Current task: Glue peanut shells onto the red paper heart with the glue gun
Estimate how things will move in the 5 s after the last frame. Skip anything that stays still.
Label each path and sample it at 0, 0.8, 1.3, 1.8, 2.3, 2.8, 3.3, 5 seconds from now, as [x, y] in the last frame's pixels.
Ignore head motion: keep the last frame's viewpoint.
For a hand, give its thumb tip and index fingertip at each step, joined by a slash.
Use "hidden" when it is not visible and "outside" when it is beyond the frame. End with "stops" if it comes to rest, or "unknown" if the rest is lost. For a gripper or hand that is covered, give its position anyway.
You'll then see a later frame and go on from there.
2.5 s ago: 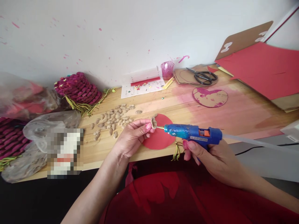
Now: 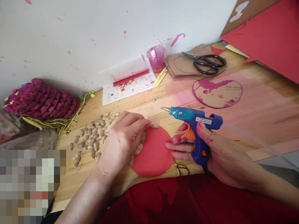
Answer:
blue hot glue gun: [196, 121] [196, 120] [196, 120] [198, 120] [196, 119] [203, 117] [208, 142] [195, 115]
red paper heart with tassel: [152, 151] [152, 151] [152, 151] [152, 151] [152, 151] [151, 157] [150, 157] [155, 145]
peanut shell: [154, 125] hidden hidden hidden hidden [151, 131] [168, 139] [174, 156]
left hand: [145, 124]/[150, 124] [152, 129]/[158, 128] [154, 130]/[159, 131] [157, 130]/[156, 132] [156, 128]/[155, 132] [132, 168]/[132, 158] [147, 168]/[125, 140] [102, 137]/[107, 138]
right hand: [193, 120]/[182, 132] [194, 120]/[181, 129] [193, 120]/[180, 129] [189, 130]/[182, 123] [187, 121]/[180, 128] [201, 119]/[190, 127] [203, 149]/[190, 155] [193, 115]/[186, 125]

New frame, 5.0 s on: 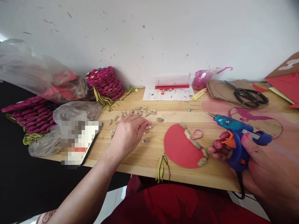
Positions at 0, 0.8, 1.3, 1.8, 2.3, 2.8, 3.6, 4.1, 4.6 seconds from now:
blue hot glue gun: [239, 132] [238, 131] [239, 131] [239, 150] [250, 168] [255, 175] [245, 170] [252, 174] [244, 181]
peanut shell: [160, 119] [161, 120] [168, 124] [178, 131] [186, 146] [189, 152] [185, 151] [185, 149] [186, 148]
left hand: [146, 122]/[148, 125] [158, 118]/[162, 122] [159, 119]/[161, 122] [180, 134]/[175, 127] [189, 149]/[183, 140] [192, 157]/[184, 144] [189, 155]/[182, 144] [186, 154]/[180, 143] [187, 152]/[180, 142]
right hand: [238, 131]/[225, 138] [238, 134]/[223, 138] [239, 132]/[224, 139] [238, 157]/[219, 163] [246, 178]/[230, 189] [249, 187]/[232, 196] [241, 182]/[226, 191] [247, 187]/[233, 203] [241, 196]/[240, 222]

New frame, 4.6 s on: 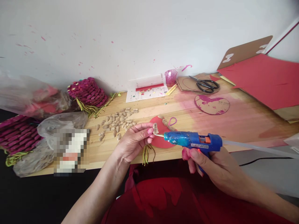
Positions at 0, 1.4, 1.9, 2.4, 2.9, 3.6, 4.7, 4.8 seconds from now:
blue hot glue gun: [193, 141] [192, 138] [195, 112] [191, 114] stops
peanut shell: [156, 129] [155, 126] [153, 118] [156, 116] hidden hidden hidden hidden
left hand: [155, 130]/[153, 126] [155, 128]/[153, 124] [151, 120]/[153, 118] [151, 119]/[155, 118] stops
right hand: [190, 149]/[195, 168] [187, 146]/[191, 159] [191, 110]/[185, 118] [188, 115]/[180, 120] [188, 116]/[180, 121] [187, 116]/[179, 123] [187, 117]/[182, 123] [187, 118]/[182, 123]

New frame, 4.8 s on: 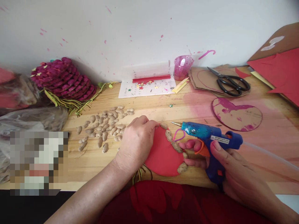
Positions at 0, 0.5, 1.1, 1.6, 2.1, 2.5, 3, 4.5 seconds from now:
blue hot glue gun: [213, 138] [213, 138] [212, 138] [212, 138] [214, 141] [213, 139] [216, 159] [222, 134]
peanut shell: [183, 168] [183, 168] [183, 168] [183, 168] [183, 168] [182, 168] [172, 177] [170, 176]
peanut shell: hidden hidden hidden hidden hidden [153, 126] [168, 126] [168, 126]
left hand: [151, 126]/[157, 126] [151, 128]/[155, 129] [152, 126]/[155, 128] [151, 126]/[155, 126] [151, 125]/[156, 124] [146, 159]/[146, 147] [134, 158]/[150, 141] [102, 127]/[108, 125]
right hand: [205, 141]/[194, 142] [197, 149]/[197, 139] [203, 140]/[194, 140] [206, 139]/[192, 143] [210, 143]/[194, 141] [207, 138]/[195, 137] [204, 163]/[198, 156] [218, 142]/[208, 137]

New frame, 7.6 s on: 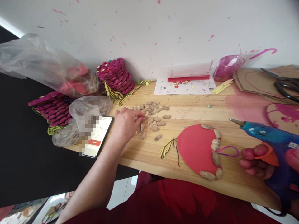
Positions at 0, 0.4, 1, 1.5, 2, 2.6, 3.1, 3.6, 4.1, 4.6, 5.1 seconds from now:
blue hot glue gun: hidden [286, 144] [290, 148] outside outside outside outside outside [295, 222] outside outside
peanut shell: hidden hidden hidden [183, 150] [201, 171] [199, 177] [197, 175] [194, 171] [193, 170] [193, 172] [190, 166]
left hand: [142, 118]/[143, 117] [142, 118]/[144, 117] [143, 117]/[145, 116] [186, 157]/[179, 146] [207, 183]/[195, 164] [205, 189]/[194, 166] [202, 188]/[191, 165] [198, 183]/[189, 163] [198, 182]/[189, 161] [198, 184]/[187, 165] [194, 178]/[186, 162]

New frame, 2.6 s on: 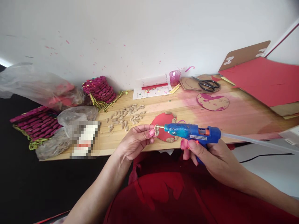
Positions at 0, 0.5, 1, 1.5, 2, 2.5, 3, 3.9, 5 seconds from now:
blue hot glue gun: [193, 133] [191, 133] [190, 132] [190, 132] [189, 132] [191, 134] [189, 138] [189, 137] [196, 111]
peanut shell: [156, 131] [156, 131] [155, 130] [155, 130] [155, 131] [152, 128] [152, 126] [152, 126] [156, 115]
left hand: [157, 132]/[155, 129] [155, 132]/[155, 130] [155, 132]/[154, 130] [155, 132]/[154, 129] [155, 132]/[153, 131] [153, 131]/[152, 130] [153, 129]/[152, 128] [153, 128]/[152, 128] [158, 116]/[156, 115]
right hand: [187, 141]/[184, 152] [185, 140]/[184, 151] [186, 139]/[183, 150] [185, 139]/[183, 151] [184, 138]/[184, 151] [186, 142]/[183, 151] [183, 147]/[184, 156] [184, 146]/[185, 155] [193, 112]/[187, 118]

